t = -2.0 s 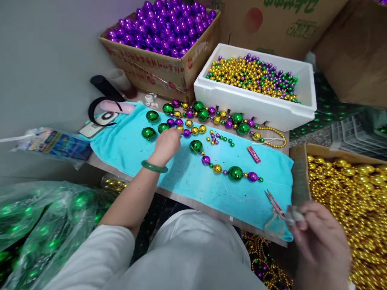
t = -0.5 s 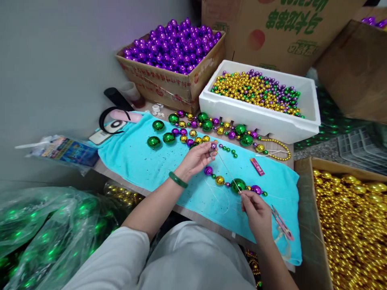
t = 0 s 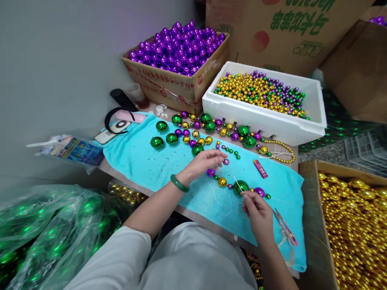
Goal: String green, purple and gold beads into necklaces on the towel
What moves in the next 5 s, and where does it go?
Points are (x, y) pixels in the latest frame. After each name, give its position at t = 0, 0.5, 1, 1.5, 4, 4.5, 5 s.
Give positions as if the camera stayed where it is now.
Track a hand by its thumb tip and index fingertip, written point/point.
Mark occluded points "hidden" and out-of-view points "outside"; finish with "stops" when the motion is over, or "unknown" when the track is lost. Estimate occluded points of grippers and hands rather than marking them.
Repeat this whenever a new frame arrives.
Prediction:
long beading needle with thread: (233, 176) (233, 175) (224, 172) (224, 172) hidden (245, 203) (243, 201)
small purple bead: (226, 162) (242, 191) (237, 190) (236, 191) hidden (248, 211) (247, 209)
medium gold bead: (186, 139) (186, 135) (200, 147) (203, 155) hidden hidden hidden
left hand: (222, 155)/(224, 154) (189, 140)/(189, 137) (201, 150)/(201, 142) (201, 156)/(205, 148) unknown

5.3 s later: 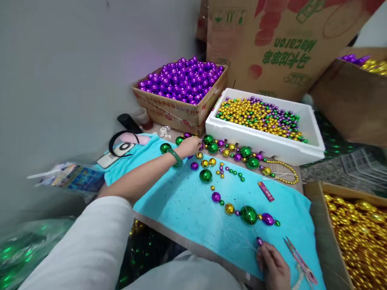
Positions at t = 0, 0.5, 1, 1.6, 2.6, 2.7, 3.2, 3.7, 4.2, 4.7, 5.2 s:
long beading needle with thread: (254, 230) (253, 233) (250, 234) (253, 238) (225, 218) (225, 219) (225, 221) (225, 220) (227, 217) (212, 228) (222, 225)
small purple bead: (259, 241) (257, 240) (252, 239) (256, 242) (239, 244) (239, 245) (238, 242) (236, 236) (237, 230) (224, 243) (233, 241)
medium gold bead: hidden hidden hidden hidden (206, 193) (205, 194) (205, 201) (209, 201) (212, 200) (198, 215) (206, 212)
left hand: (203, 145)/(202, 148) (356, 246)/(346, 238) (334, 231)/(329, 224) (366, 242)/(364, 238) (206, 194)/(205, 183) (205, 196)/(205, 184) (211, 208)/(209, 195) (215, 206)/(208, 186) (212, 200)/(211, 187) (198, 219)/(200, 202) (207, 221)/(207, 199)
right hand: (263, 248)/(260, 248) (262, 244)/(254, 243) (257, 246)/(249, 244) (263, 251)/(254, 249) (245, 255)/(241, 253) (245, 254)/(240, 253) (243, 252)/(240, 250) (241, 244)/(237, 243) (242, 239)/(239, 238) (230, 250)/(224, 251) (238, 249)/(234, 250)

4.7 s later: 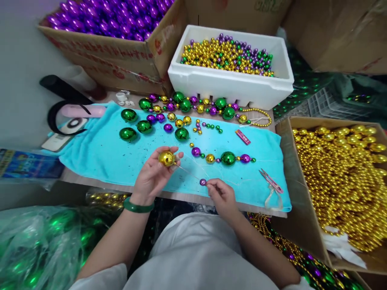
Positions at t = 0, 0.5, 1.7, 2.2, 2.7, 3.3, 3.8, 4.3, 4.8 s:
long beading needle with thread: (190, 174) (200, 169) (207, 154) (216, 157) (216, 148) (211, 151) (208, 150) (203, 152) (204, 154)
small purple bead: (203, 182) (211, 178) (221, 171) (228, 171) (229, 164) (224, 165) (221, 167) (218, 167) (219, 169)
medium gold bead: (167, 160) (175, 156) (216, 164) (222, 164) (222, 157) (217, 158) (216, 160) (211, 161) (212, 161)
small green bead: (220, 130) (220, 130) (220, 130) (212, 129) (201, 127) (193, 131) (210, 153) (204, 153) (204, 155)
medium purple bead: (169, 128) (169, 128) (169, 128) (169, 128) (169, 128) (169, 128) (169, 128) (171, 130) (177, 133)
left hand: (165, 161)/(168, 149) (176, 162)/(176, 145) (203, 166)/(208, 153) (223, 132)/(224, 134) (200, 124)/(204, 125) (193, 131)/(195, 127) (171, 130)/(173, 124) (171, 129)/(173, 123) (176, 136)/(177, 127)
right hand: (209, 185)/(205, 188) (216, 182)/(213, 185) (223, 174)/(222, 175) (230, 176)/(228, 176) (231, 168)/(229, 171) (227, 169)/(226, 172) (223, 169)/(223, 171) (221, 171)/(220, 173) (223, 173)/(222, 175)

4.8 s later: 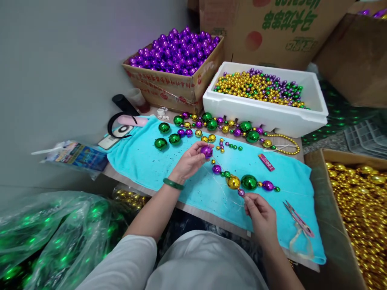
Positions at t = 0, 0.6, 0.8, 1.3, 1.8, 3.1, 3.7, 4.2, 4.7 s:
long beading needle with thread: (227, 174) (231, 177) (232, 178) (232, 181) (234, 183) (246, 160) (234, 166) (231, 169) (230, 163)
medium gold bead: (234, 183) (238, 183) (237, 182) (237, 185) (238, 188) hidden (238, 190) (237, 191) (235, 191)
small green bead: (227, 175) (230, 175) (229, 175) (230, 178) (234, 183) hidden (234, 197) (233, 198) hidden
medium purple bead: (207, 151) (208, 154) (212, 159) (218, 166) (228, 178) (236, 183) (240, 199) (239, 201) (231, 197)
small gold bead: hidden hidden hidden (218, 148) (218, 148) hidden (221, 144) (217, 145) (238, 180)
left hand: (207, 155)/(207, 146) (212, 162)/(209, 149) (216, 169)/(215, 154) (224, 177)/(222, 160) (235, 190)/(236, 173) (220, 148)/(221, 148) (219, 141)/(223, 141) (217, 144)/(220, 142) (197, 141)/(196, 135)
right hand: (245, 197)/(243, 200) (250, 197)/(247, 200) (249, 196)/(246, 199) (247, 196)/(246, 198) (245, 195)/(243, 194) (245, 179)/(242, 178) (245, 187)/(242, 187) (243, 190)/(241, 191) (240, 186)/(238, 187)

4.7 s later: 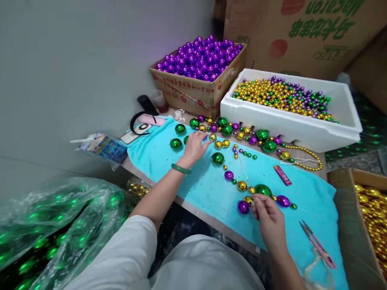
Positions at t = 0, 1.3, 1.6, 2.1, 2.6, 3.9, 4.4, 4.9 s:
long beading needle with thread: (244, 172) (241, 183) (252, 193) (254, 197) (253, 196) (276, 172) outside outside
medium gold bead: (248, 201) (249, 203) (252, 208) (254, 210) (254, 211) hidden hidden hidden
small green bead: hidden (246, 209) (252, 216) (252, 219) (253, 219) hidden hidden hidden
medium purple bead: (244, 207) (253, 213) (258, 220) (260, 225) (260, 226) hidden hidden hidden
small gold bead: (252, 190) (255, 198) (260, 202) (262, 207) (262, 208) hidden hidden hidden
large green bead: (187, 141) (222, 161) (240, 173) (248, 182) (248, 183) (252, 221) (242, 216) (221, 193)
left hand: (211, 145)/(211, 139) (224, 170)/(223, 148) (238, 173)/(237, 157) (241, 185)/(243, 162) (242, 183)/(244, 165) (292, 183)/(291, 181) (247, 217)/(248, 220) (210, 171)/(211, 173)
right hand: (254, 197)/(251, 198) (260, 206)/(255, 206) (266, 209)/(261, 210) (267, 213)/(263, 213) (266, 213)/(262, 214) (257, 204)/(254, 204) outside unknown

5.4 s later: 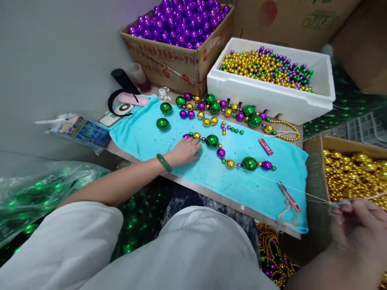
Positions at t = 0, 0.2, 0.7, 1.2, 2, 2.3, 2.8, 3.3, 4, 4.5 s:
long beading needle with thread: (370, 197) (349, 170) (296, 161) (246, 151) (235, 152) (234, 152) (234, 151) (236, 155) (237, 151) (236, 150)
large green bead: (196, 151) (192, 148) (191, 135) stops
small purple bead: (224, 132) (224, 132) (224, 132) (222, 130) (219, 128) (218, 127) (217, 128) (226, 141) (245, 167) (246, 167)
medium gold bead: (206, 122) (206, 122) (206, 122) (206, 122) (206, 122) (206, 122) (206, 122) (206, 122) (211, 121) (219, 127)
left hand: (197, 157)/(198, 150) (188, 153)/(198, 142) (199, 121)/(202, 120) (224, 125)/(224, 129) (217, 126)/(222, 123) (216, 125)/(221, 124) (215, 126)/(222, 124) (225, 133)/(229, 136) (211, 127)/(214, 119) (220, 133)/(225, 122)
right hand: (357, 199)/(357, 205) (319, 194)/(323, 193) (290, 186)/(290, 184) (254, 178)/(252, 179) (247, 171)/(245, 173) (247, 172)/(245, 175) (247, 171)/(245, 174) (247, 171)/(244, 174) (248, 168)/(245, 172) (250, 169)/(247, 172)

